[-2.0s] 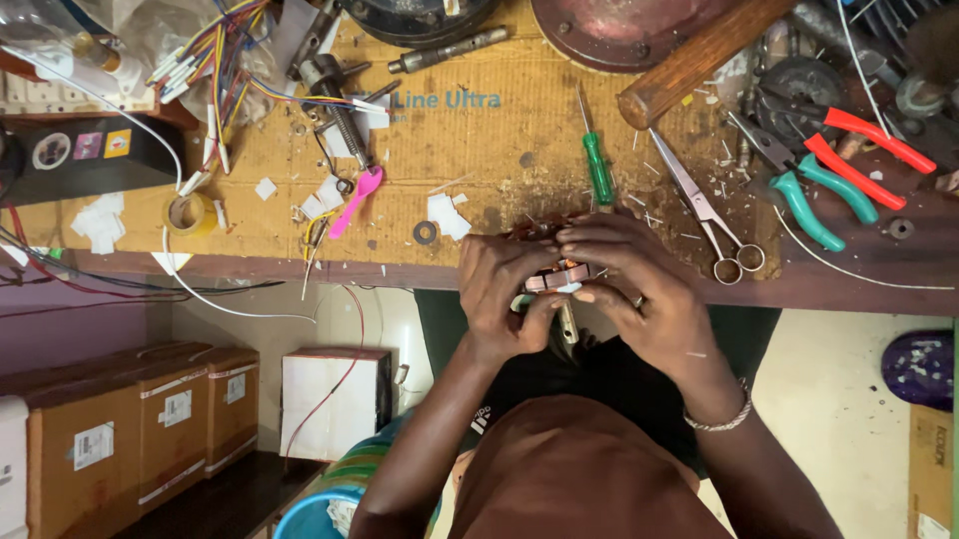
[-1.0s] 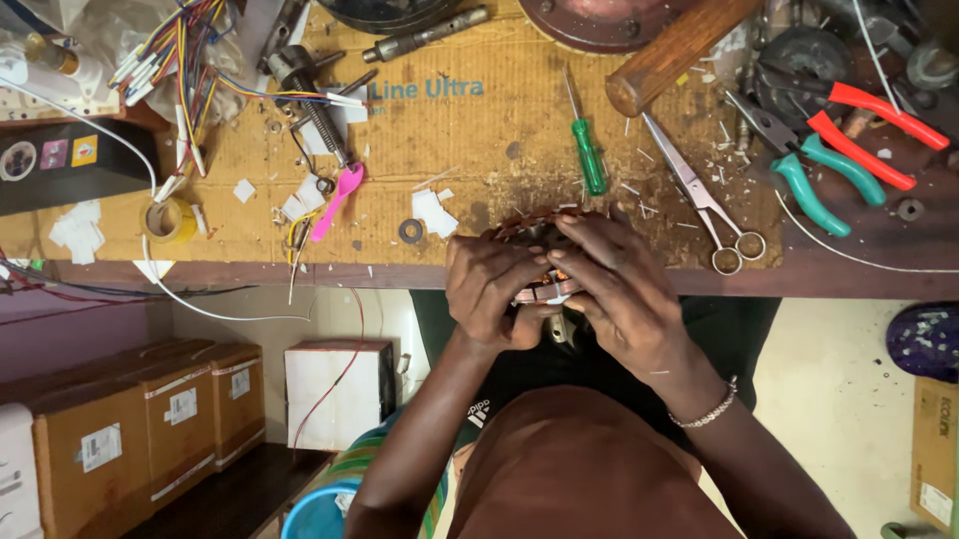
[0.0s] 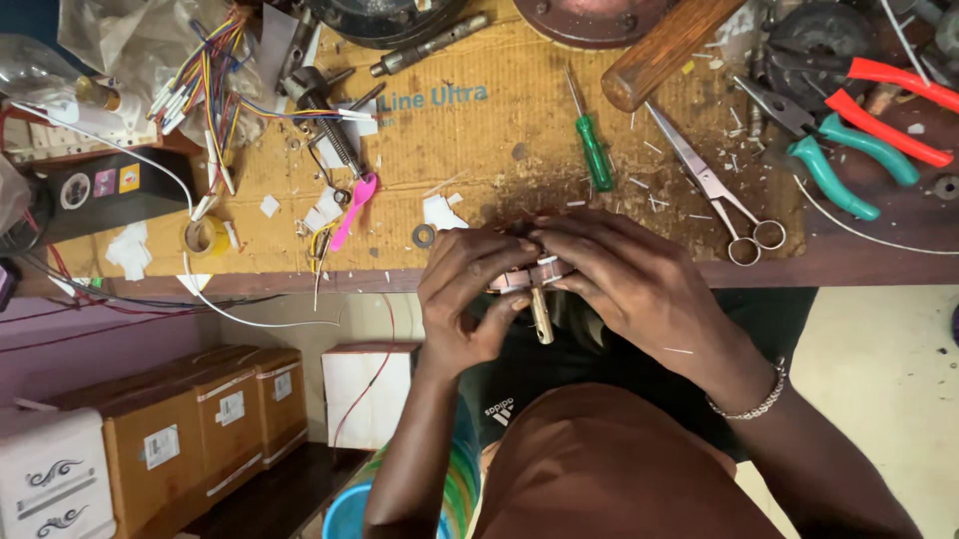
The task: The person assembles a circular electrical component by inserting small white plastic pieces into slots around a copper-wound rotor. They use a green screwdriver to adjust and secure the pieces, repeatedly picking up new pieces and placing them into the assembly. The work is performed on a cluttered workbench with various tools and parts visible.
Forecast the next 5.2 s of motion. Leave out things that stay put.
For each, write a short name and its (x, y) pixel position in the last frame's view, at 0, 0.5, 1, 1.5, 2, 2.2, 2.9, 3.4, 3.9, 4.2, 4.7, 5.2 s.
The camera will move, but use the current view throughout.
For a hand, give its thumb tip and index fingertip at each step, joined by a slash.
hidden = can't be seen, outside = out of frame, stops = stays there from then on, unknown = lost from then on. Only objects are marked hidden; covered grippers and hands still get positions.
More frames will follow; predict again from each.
copper-wound rotor with metal shaft: (530, 266) (527, 269) (521, 270) (515, 272) (523, 272) (521, 267) (510, 272) (514, 285) (524, 277) (521, 285) (519, 275) (521, 236)
left hand: (532, 292)/(525, 251) (526, 294)/(511, 236) (530, 294)/(523, 257) (533, 294)/(519, 260) (534, 295)/(517, 248) (533, 291)/(518, 253) (532, 299)/(519, 268) (530, 299)/(525, 263) (538, 301)/(507, 247) (522, 297)/(511, 265) (526, 282)/(509, 244) (528, 253)/(500, 214)
right hand: (565, 285)/(548, 233) (556, 287)/(536, 232) (548, 292)/(536, 243) (544, 288)/(534, 239) (545, 297)/(540, 244) (537, 292)/(544, 245) (534, 298)/(535, 263) (547, 288)/(527, 223) (559, 286)/(555, 225) (565, 299)/(549, 250) (568, 275)/(558, 224) (565, 260)/(555, 222)

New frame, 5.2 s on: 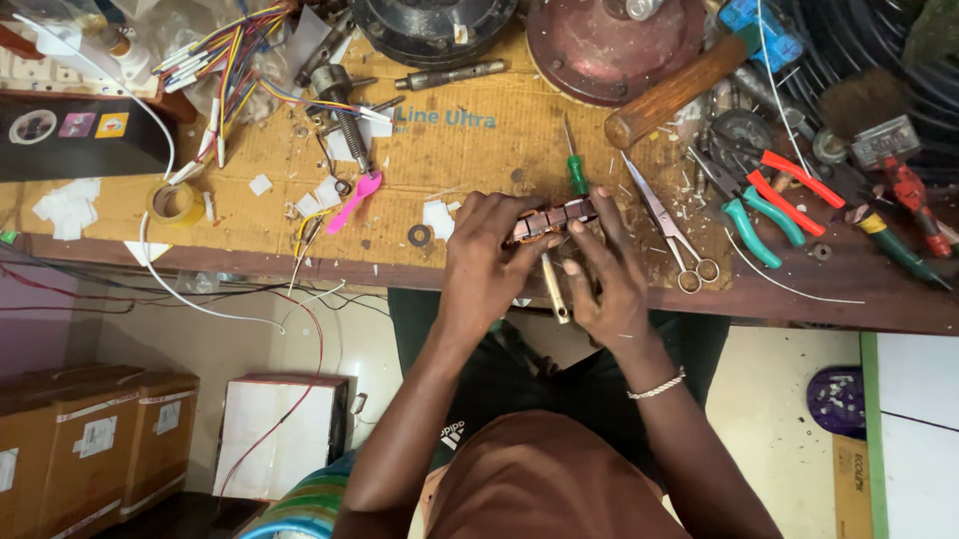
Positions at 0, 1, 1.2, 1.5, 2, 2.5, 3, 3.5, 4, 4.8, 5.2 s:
copper-wound rotor with metal shaft: (551, 222) (565, 235) (569, 230) (560, 208) (523, 194) stops
steel scissors: (667, 225) (667, 225) (667, 225) (667, 225) (670, 227) (692, 259) (677, 359) (541, 370) (542, 363) (674, 252) (639, 208)
small white plastic piece: hidden hidden hidden hidden (447, 224) (467, 273) (485, 318) (526, 331) (529, 329) (527, 338) (553, 343)
left hand: (552, 239)/(536, 202) (555, 253)/(576, 212) (558, 249)/(577, 209) (558, 228)/(569, 182) (463, 269)/(453, 227) (441, 295)/(443, 286) (476, 316)/(481, 305) (518, 326)/(522, 329) (521, 323)/(525, 324) (517, 339)/(521, 332) (541, 345)/(542, 343)
right hand: (571, 256)/(575, 218) (591, 247)/(592, 251) (614, 272)/(614, 256) (717, 270)/(728, 267) (701, 285)/(706, 285) (699, 321)/(716, 290) (606, 377)/(602, 364) (547, 460)/(527, 415) (547, 450)/(532, 413) (702, 291)/(712, 256) (620, 303)/(628, 279)

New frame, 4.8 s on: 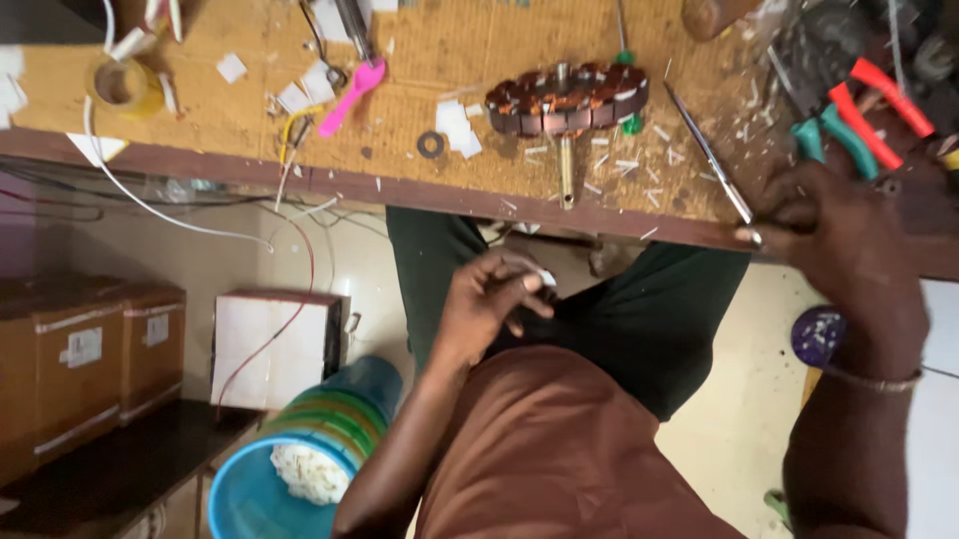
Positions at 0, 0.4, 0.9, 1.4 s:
steel scissors: (727, 184) (703, 129) stops
small white plastic piece: (545, 279) (581, 287) (589, 294) (569, 289)
left hand: (534, 279)/(538, 271) (567, 289)/(568, 287) (575, 294)/(577, 289) (556, 284)/(560, 285)
right hand: (751, 231)/(767, 190) (664, 244)/(675, 216) (603, 305)/(608, 294) (583, 293)/(591, 279)

